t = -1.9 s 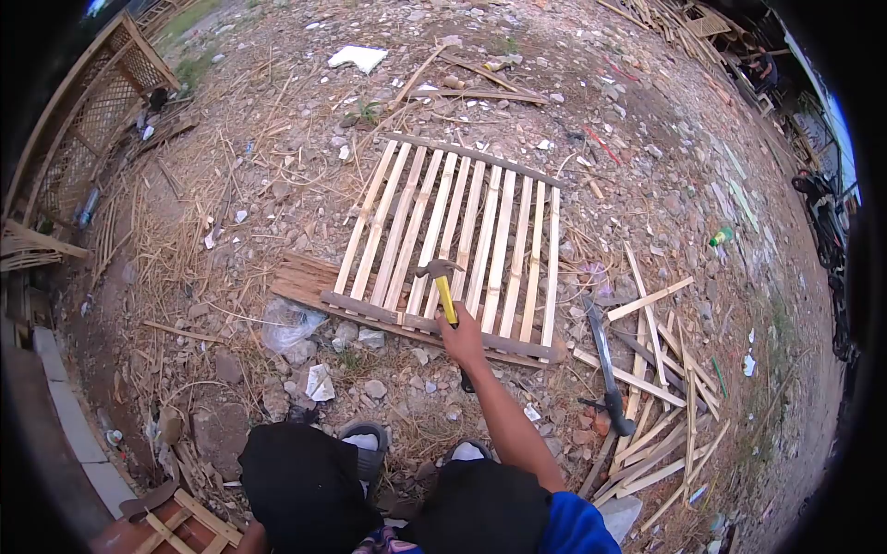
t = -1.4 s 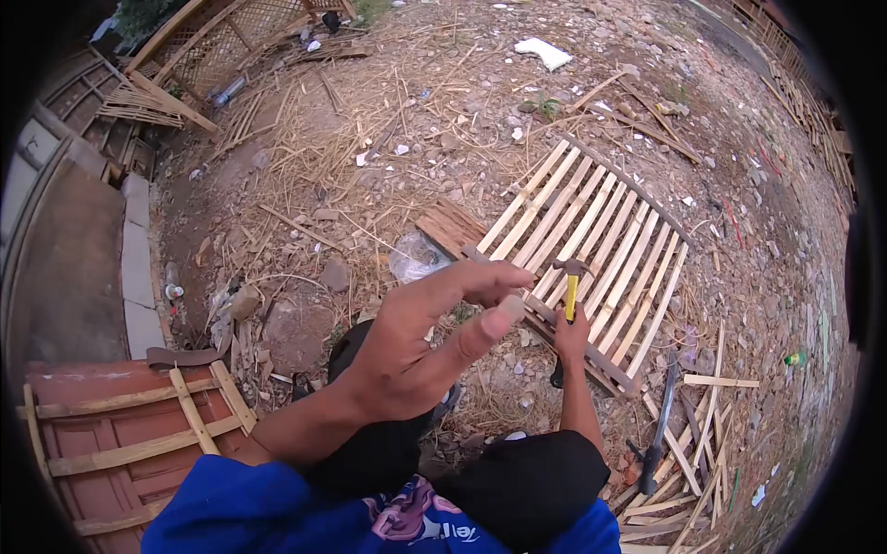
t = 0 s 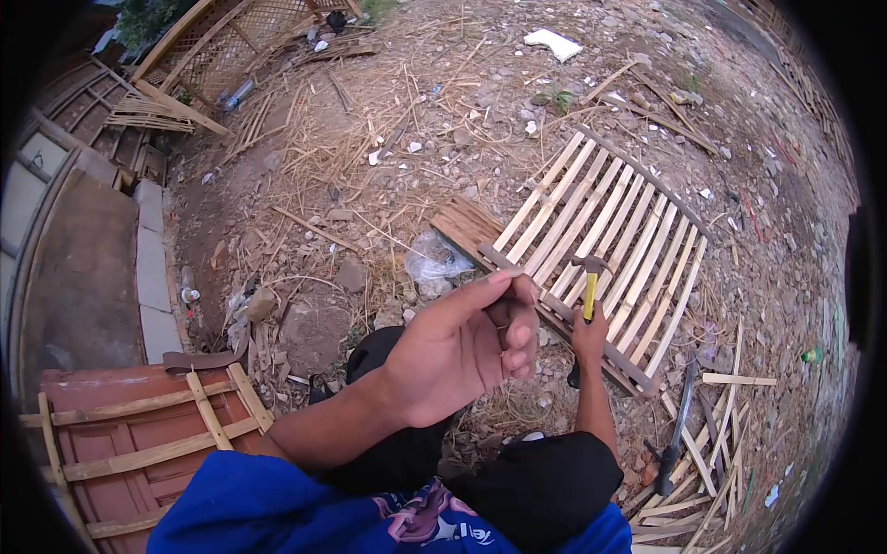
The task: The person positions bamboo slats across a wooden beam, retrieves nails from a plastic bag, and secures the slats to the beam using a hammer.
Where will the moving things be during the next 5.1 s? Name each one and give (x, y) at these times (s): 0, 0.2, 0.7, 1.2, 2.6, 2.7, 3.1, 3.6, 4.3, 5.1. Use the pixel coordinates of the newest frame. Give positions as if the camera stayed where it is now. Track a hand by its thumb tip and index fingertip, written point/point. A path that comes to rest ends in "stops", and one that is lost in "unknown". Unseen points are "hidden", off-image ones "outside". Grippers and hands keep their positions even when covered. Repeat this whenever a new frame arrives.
left hand: (490, 268)/(527, 298) (486, 271)/(551, 279) (502, 286)/(557, 290) (510, 296)/(542, 300) (558, 387)/(560, 365) (556, 384)/(558, 366) (558, 386)/(567, 367) (558, 389)/(567, 371) (554, 379)/(567, 369) (544, 369)/(553, 383)

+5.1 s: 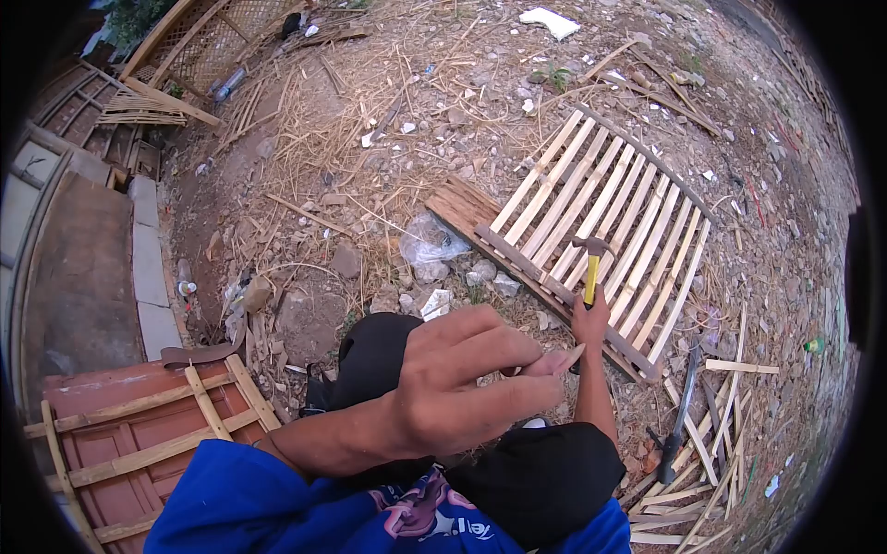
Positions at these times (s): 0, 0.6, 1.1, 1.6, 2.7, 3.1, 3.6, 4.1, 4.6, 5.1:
claw hammer with yellow and black handle: (590, 288) (589, 289) (590, 288) (590, 289) (583, 302) stops
left hand: (542, 367)/(551, 385) (552, 367)/(540, 359) (558, 366)/(555, 358) (547, 371)/(567, 361) outside outside outside outside outside outside
right hand: (580, 296)/(590, 286) (581, 296)/(590, 286) (580, 296)/(590, 288) (581, 295)/(591, 286) outside outside outside outside outside outside

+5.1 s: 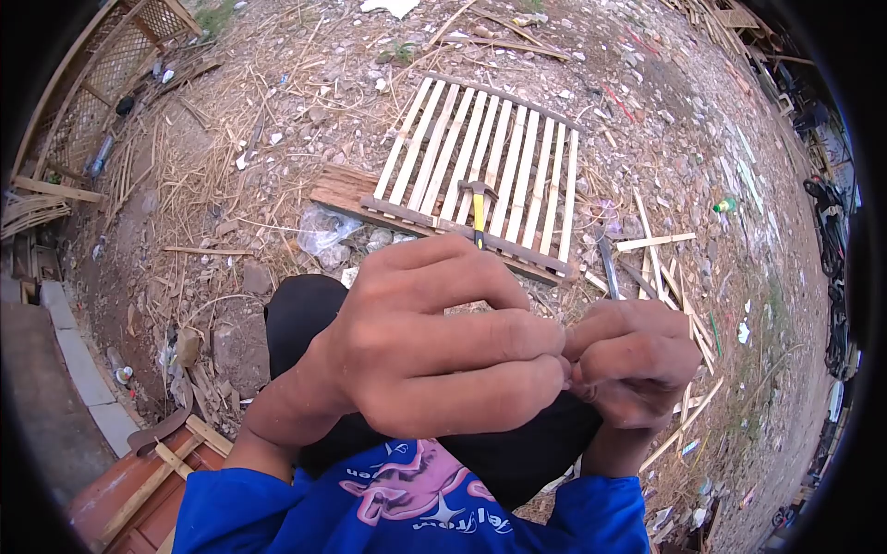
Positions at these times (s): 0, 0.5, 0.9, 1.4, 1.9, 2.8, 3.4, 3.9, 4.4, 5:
claw hammer with yellow and black handle: (480, 222) (480, 222) (480, 222) (480, 222) (480, 222) (480, 222) (480, 222) (480, 222) (480, 222) (410, 154)
left hand: (539, 380)/(535, 375) (550, 368)/(529, 355) (543, 367)/(526, 350) (545, 369)/(529, 352) (451, 335)/(430, 304) (331, 405)/(263, 344) (340, 403)/(271, 341) (338, 402)/(268, 340) (323, 254)/(341, 235) (439, 214)/(439, 194)
right hand: (554, 383)/(569, 374) (549, 401)/(569, 387) (540, 402)/(567, 379) (540, 400)/(570, 374) (568, 368)/(608, 333) (543, 367)/(540, 300) (544, 362)/(543, 288) (545, 359)/(541, 286) (534, 239)/(538, 242) (477, 241)/(484, 234)

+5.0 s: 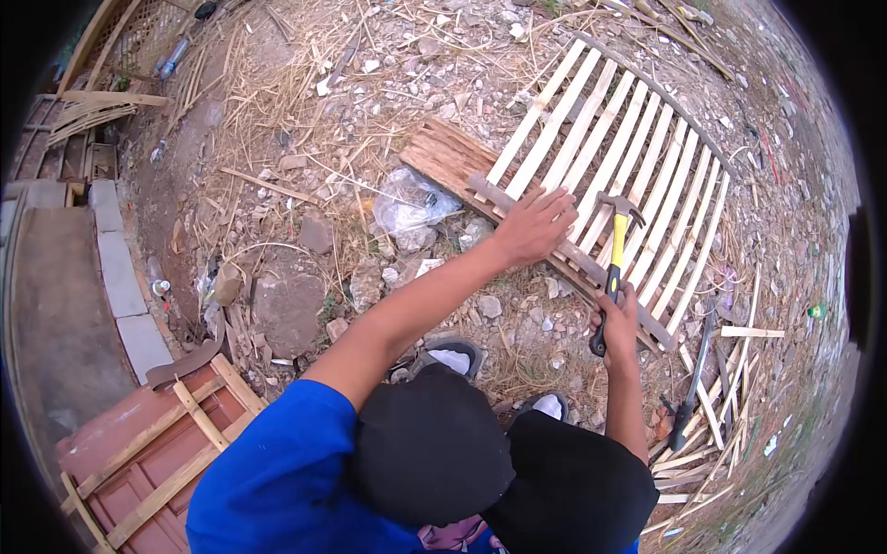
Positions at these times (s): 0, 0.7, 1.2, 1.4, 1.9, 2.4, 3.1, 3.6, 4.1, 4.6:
claw hammer with yellow and black handle: (615, 260) (599, 227) (592, 220) (598, 221) (585, 220) (585, 220) (588, 219) (583, 217) stops
left hand: (564, 237)/(572, 210) (574, 238)/(572, 209) (544, 235)/(551, 209) (476, 206)/(461, 181) (481, 204)/(463, 168) (479, 202)/(450, 170) (481, 204)/(454, 179) (482, 211)/(460, 186) (481, 210)/(459, 181) (482, 208)/(458, 179)
right hand: (598, 293)/(608, 284) (590, 273)/(603, 255) (589, 263)/(597, 247) (586, 260)/(600, 245) (571, 251)/(590, 247) (569, 254)/(589, 246) (569, 254)/(590, 246) (567, 249)/(589, 247) (566, 254)/(589, 247) (565, 257)/(583, 257)

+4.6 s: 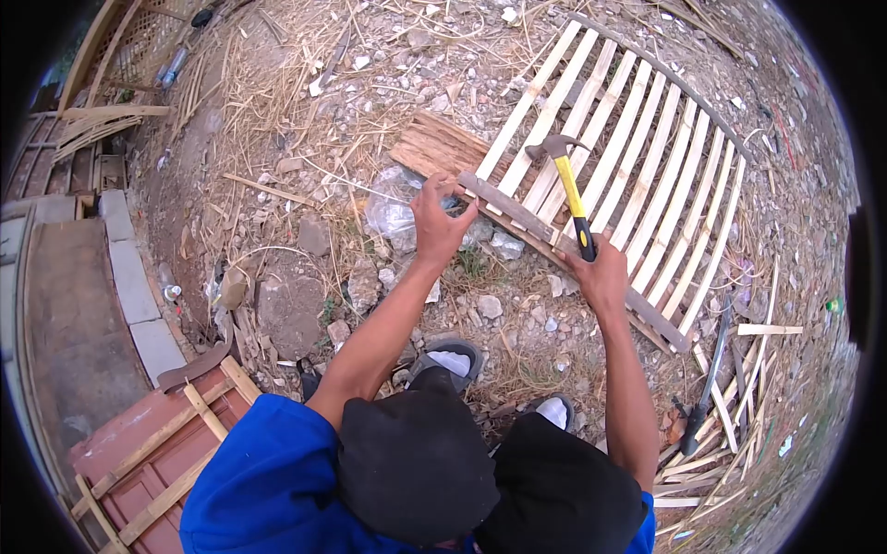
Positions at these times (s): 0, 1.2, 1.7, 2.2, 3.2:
claw hammer with yellow and black handle: (577, 211) (573, 216) (573, 214) (557, 219) (528, 238)
left hand: (475, 204)/(447, 175) (471, 214)/(441, 194) (514, 257)/(511, 222) (524, 269)/(533, 230) (523, 269)/(532, 233)
right hand: (565, 255)/(586, 254) (560, 262)/(584, 260) (560, 262)/(583, 256) (560, 258)/(567, 243) (528, 272)/(537, 251)

